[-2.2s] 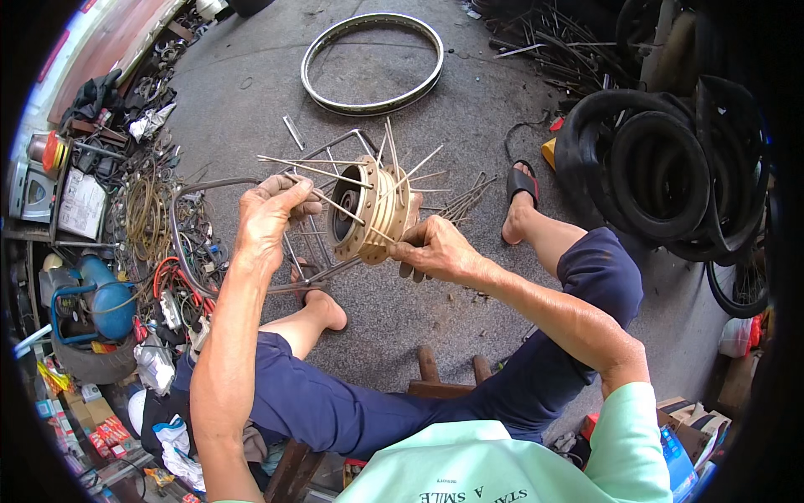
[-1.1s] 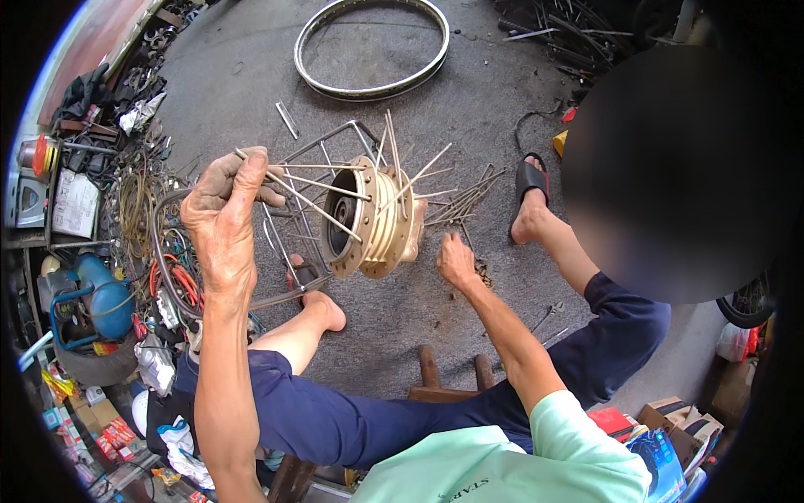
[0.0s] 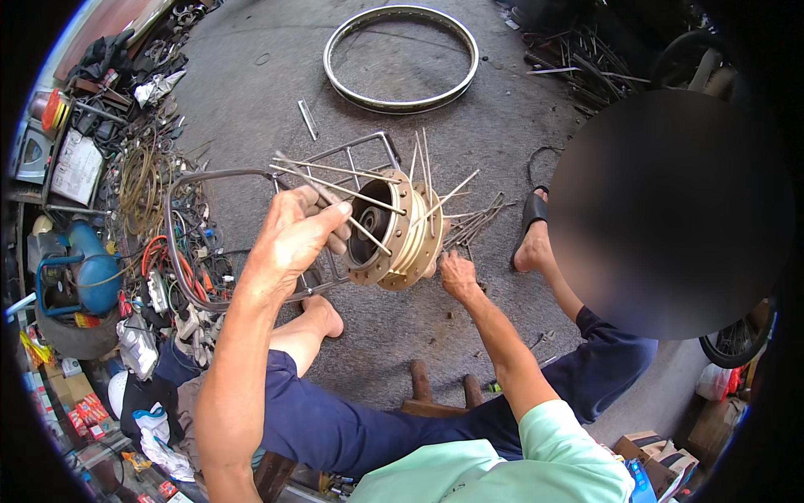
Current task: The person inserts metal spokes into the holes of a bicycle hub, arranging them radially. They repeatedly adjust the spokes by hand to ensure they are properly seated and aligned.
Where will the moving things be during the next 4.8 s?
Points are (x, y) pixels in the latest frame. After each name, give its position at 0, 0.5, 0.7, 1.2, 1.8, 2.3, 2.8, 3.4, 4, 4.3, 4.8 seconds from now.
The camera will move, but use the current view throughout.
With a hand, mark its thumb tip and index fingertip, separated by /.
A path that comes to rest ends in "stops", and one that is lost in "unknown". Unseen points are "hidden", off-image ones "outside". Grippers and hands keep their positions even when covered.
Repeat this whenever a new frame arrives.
gold wheel hub with spokes: (393, 229) (393, 232) (395, 235) (397, 257) (391, 243) (393, 244) (388, 252) (384, 247) (402, 238) (408, 238) (411, 240)
metal spoke: hidden hidden (458, 237) (508, 214) (432, 173) (408, 183) (397, 184) (384, 185) (422, 214) (440, 229) (471, 254)
left hand: (351, 203)/(345, 211) (343, 203)/(330, 231) (354, 184)/(342, 214) (414, 214)/(424, 173) (382, 220)/(383, 219) (385, 216)/(387, 213) (375, 185)/(378, 161) (362, 173)/(366, 175) (414, 237)/(406, 224) (415, 238)/(419, 220) (397, 259)/(416, 221)
right hand: (446, 270)/(446, 261) (444, 263)/(451, 251) (469, 239)/(477, 235) (517, 200)/(489, 208) (414, 187)/(414, 189) (399, 196)/(401, 191) (396, 208)/(409, 207) (394, 224)/(405, 214) (433, 260)/(435, 250) (439, 267)/(446, 261) (501, 256)/(506, 239)

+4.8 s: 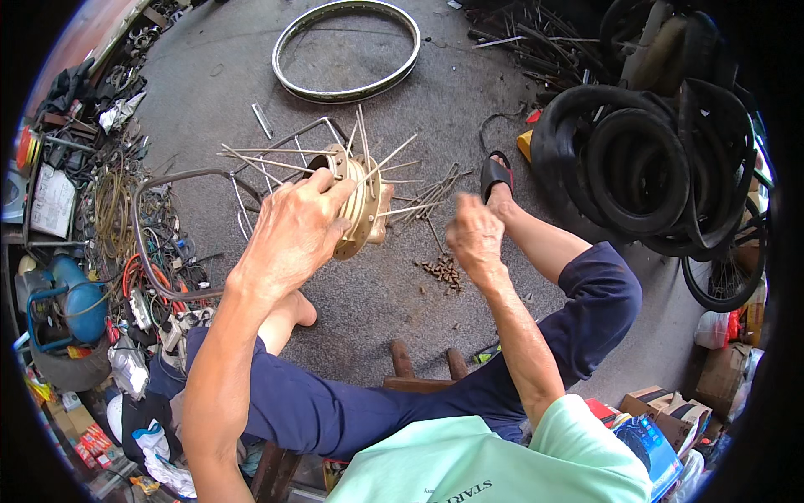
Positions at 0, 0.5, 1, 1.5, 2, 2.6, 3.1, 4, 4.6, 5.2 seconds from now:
gold wheel hub with spokes: (349, 202) (346, 190) (341, 202) (347, 191) (349, 193) (345, 193) (343, 195) (343, 203) (339, 207) (327, 204)
metal spoke: (410, 209) (399, 217) (394, 232) (405, 219) hidden hidden hidden hidden hidden hidden
metal spoke: (435, 234) (432, 235) (431, 230) (438, 225) (390, 227) (405, 222) (418, 219) (396, 194) (405, 194) (315, 163)
left hand: (339, 223)/(351, 184) (311, 225)/(321, 191) (329, 266)/(300, 221) (335, 225)/(313, 208) (334, 219)/(319, 201) (341, 223)/(316, 213) (341, 236)/(309, 213) (340, 185)/(342, 171) (342, 188)/(342, 180) (269, 138)/(260, 149)
right hand: (456, 219)/(459, 201) (436, 241)/(439, 241) (429, 243)/(437, 238) (432, 254)/(437, 250) (403, 264)/(404, 252) (416, 263)/(417, 252) (429, 248)/(428, 237) (411, 213)/(405, 204) (421, 216)/(421, 208) (397, 221)/(396, 221)

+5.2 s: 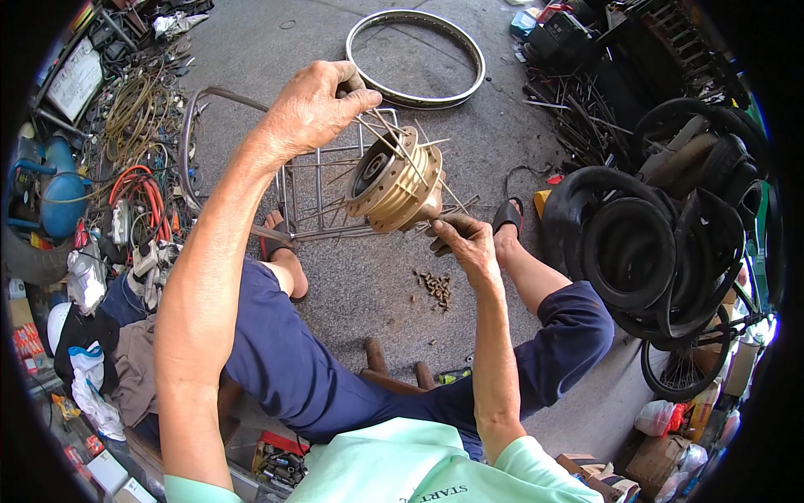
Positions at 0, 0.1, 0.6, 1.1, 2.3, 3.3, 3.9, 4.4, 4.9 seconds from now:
gold wheel hub with spokes: (397, 181) (397, 182) (402, 181) (422, 188) (409, 191) (405, 178) (412, 186) (407, 165) (411, 165)
left hand: (374, 101)/(356, 107) (384, 89)/(366, 99) (390, 82)/(380, 90) (388, 126)/(386, 128) (395, 226)/(395, 143) (362, 219)/(357, 197) (377, 230)/(368, 212) (374, 193)/(357, 182) (375, 196)/(361, 184)
right hand: (435, 222)/(430, 223) (430, 229)/(425, 231) (400, 283)/(402, 287) (400, 257)/(399, 256) (443, 211)/(424, 215) (393, 223)/(422, 222) (415, 226)/(438, 212) (444, 217)/(442, 221) (430, 230)/(444, 225)

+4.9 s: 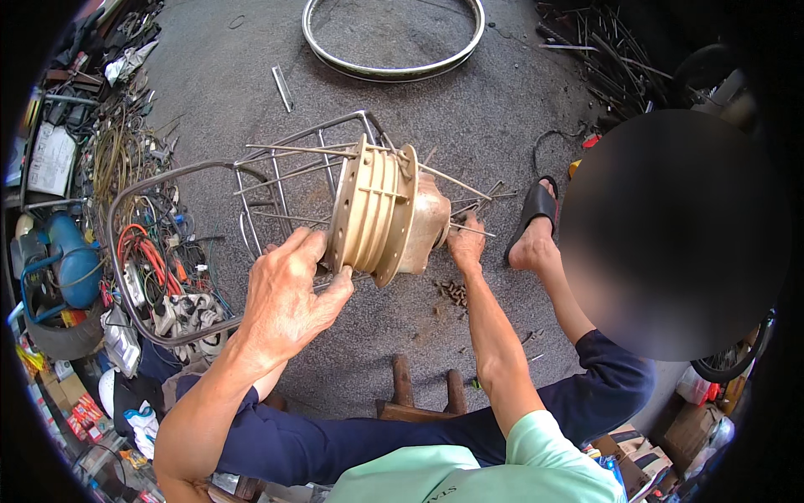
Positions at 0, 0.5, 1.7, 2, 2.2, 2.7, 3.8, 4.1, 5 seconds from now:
gold wheel hub with spokes: (384, 211) (384, 215) (381, 250) (376, 249) (378, 247) (378, 250) (379, 263) (382, 263) (382, 257)
metal spoke: (467, 216) (475, 239) (472, 264) (477, 268) (477, 272) (497, 266) (328, 267) stops
left hand: (340, 273)/(321, 258) (364, 254)/(337, 235) (391, 307)/(365, 286) (393, 311)/(365, 286) (393, 312)/(364, 287) (390, 313)/(360, 286) (280, 288)/(281, 269) (289, 294)/(287, 273) (293, 290)/(283, 250)
right hand: (446, 225)/(462, 214) (463, 251)/(465, 250) (517, 306)/(508, 291) (532, 307)/(521, 291) (531, 300)/(517, 289) (546, 294)/(535, 287) (437, 276)/(440, 258) (427, 275)/(427, 251) (432, 258)/(431, 245)

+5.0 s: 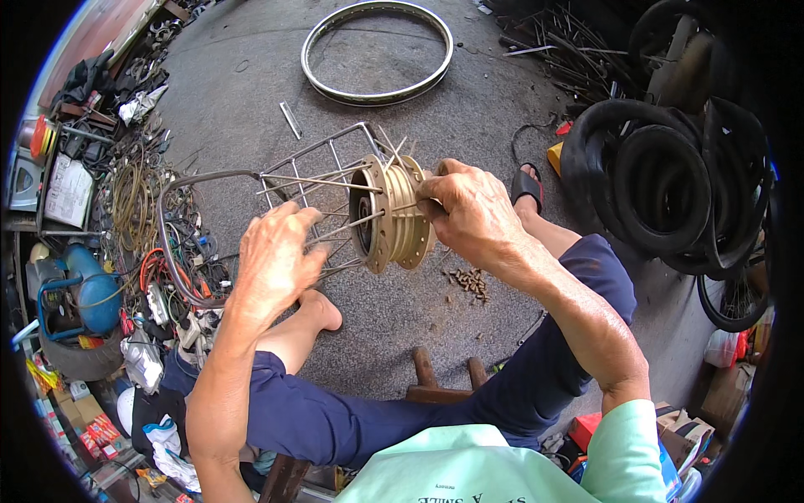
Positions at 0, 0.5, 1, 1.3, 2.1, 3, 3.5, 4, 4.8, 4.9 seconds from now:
metal spoke: (354, 224) (358, 222) (384, 211) (429, 201) (444, 193) (442, 159) (393, 126) (406, 126) (386, 127) (390, 126)
left hand: (322, 248)/(313, 217) (318, 248)/(319, 241) (334, 230)/(334, 216) (337, 226)/(338, 212) (369, 229)/(371, 207) (376, 226)/(379, 208) (370, 231)/(377, 205) (341, 224)/(337, 208) (331, 228)/(324, 210) (335, 224)/(327, 207)
right hand: (430, 209)/(429, 201) (433, 205)/(428, 198) (464, 199)/(462, 197) (507, 191)/(503, 187) (510, 181)/(501, 172) (495, 133)/(499, 113) (457, 153)/(444, 106) (458, 237)/(467, 240) (442, 253)/(449, 268) (446, 251)/(448, 266)

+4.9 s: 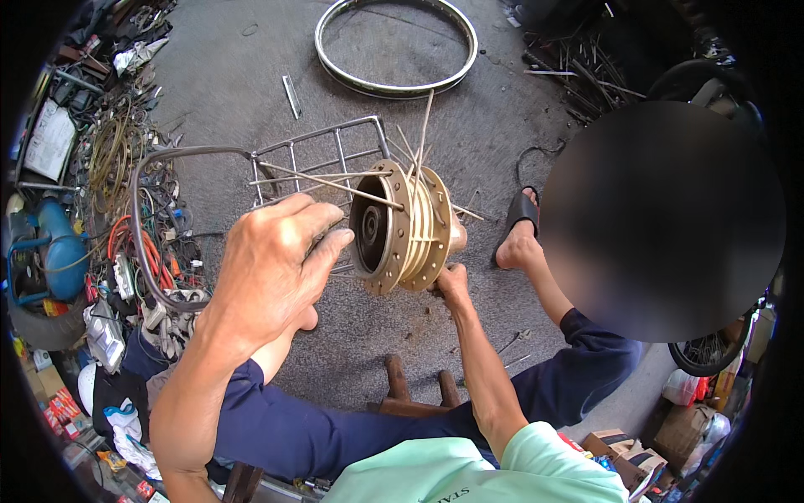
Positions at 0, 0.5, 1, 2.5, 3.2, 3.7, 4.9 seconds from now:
gold wheel hub with spokes: (404, 228) (407, 244) (406, 236) stops
metal spoke: (423, 136) (424, 155) (423, 144) (430, 149) stops
metal spoke: hidden (544, 224) (526, 214) (389, 233) (396, 282) (402, 248) (394, 262)
left hand: (341, 239)/(333, 217) (359, 221)/(343, 207) (340, 231)/(328, 219) (331, 253)/(328, 251) (355, 325)/(350, 312) (352, 262)/(356, 251) (352, 274)/(337, 276)
right hand: (433, 261)/(432, 276) (544, 273)/(539, 261) (561, 172)/(540, 168) (458, 240)/(466, 244) (449, 266)/(460, 262) (451, 252)/(459, 249) (456, 232)/(453, 222)

